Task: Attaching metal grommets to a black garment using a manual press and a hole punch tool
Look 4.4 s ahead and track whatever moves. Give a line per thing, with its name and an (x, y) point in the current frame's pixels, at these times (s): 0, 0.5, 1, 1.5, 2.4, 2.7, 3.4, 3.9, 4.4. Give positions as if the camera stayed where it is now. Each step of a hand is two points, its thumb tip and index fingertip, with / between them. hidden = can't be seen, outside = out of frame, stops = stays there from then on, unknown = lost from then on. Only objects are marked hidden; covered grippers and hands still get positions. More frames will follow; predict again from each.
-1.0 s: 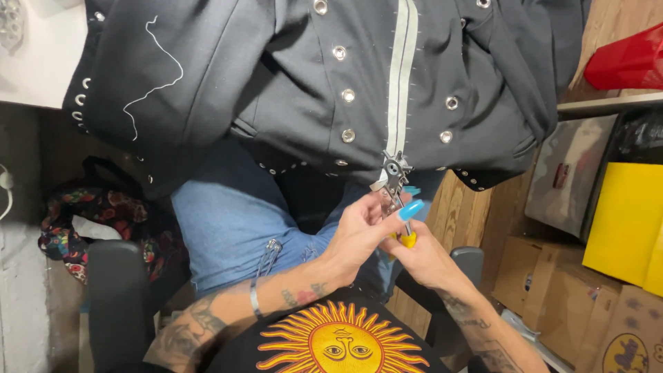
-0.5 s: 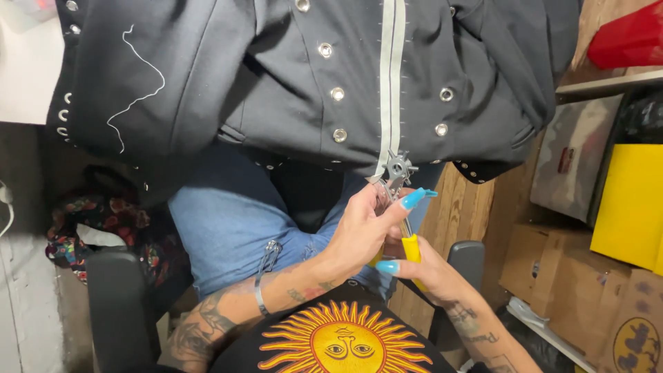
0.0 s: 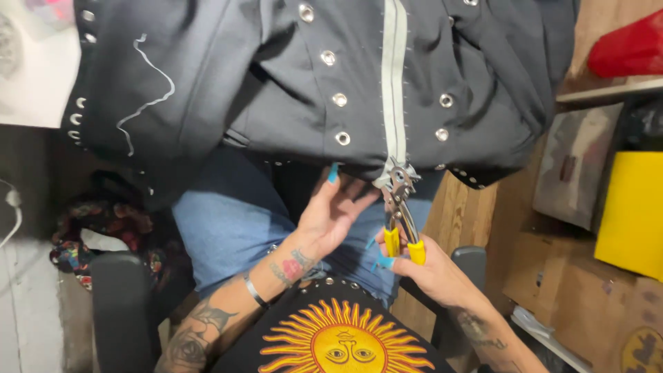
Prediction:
yellow-handled rotary hole punch: (400, 216) (405, 210) (405, 208) (402, 203) (401, 203) (400, 204) (398, 202) (400, 210) (401, 201)
left hand: (340, 176)/(339, 171) (345, 184)/(335, 171) (374, 188)/(354, 168) (377, 202)/(354, 176) (377, 201)/(354, 176) (379, 200)/(352, 175) (374, 203)/(349, 178) (352, 171)/(334, 158) (366, 180)/(359, 168)
right hand: (385, 259)/(378, 244) (390, 255)/(383, 241) (395, 250)/(388, 243) (395, 245)/(387, 237) (392, 243)/(388, 241) (387, 247)/(390, 246) (372, 238)/(381, 246) (381, 248)/(373, 228) (389, 238)/(380, 233)

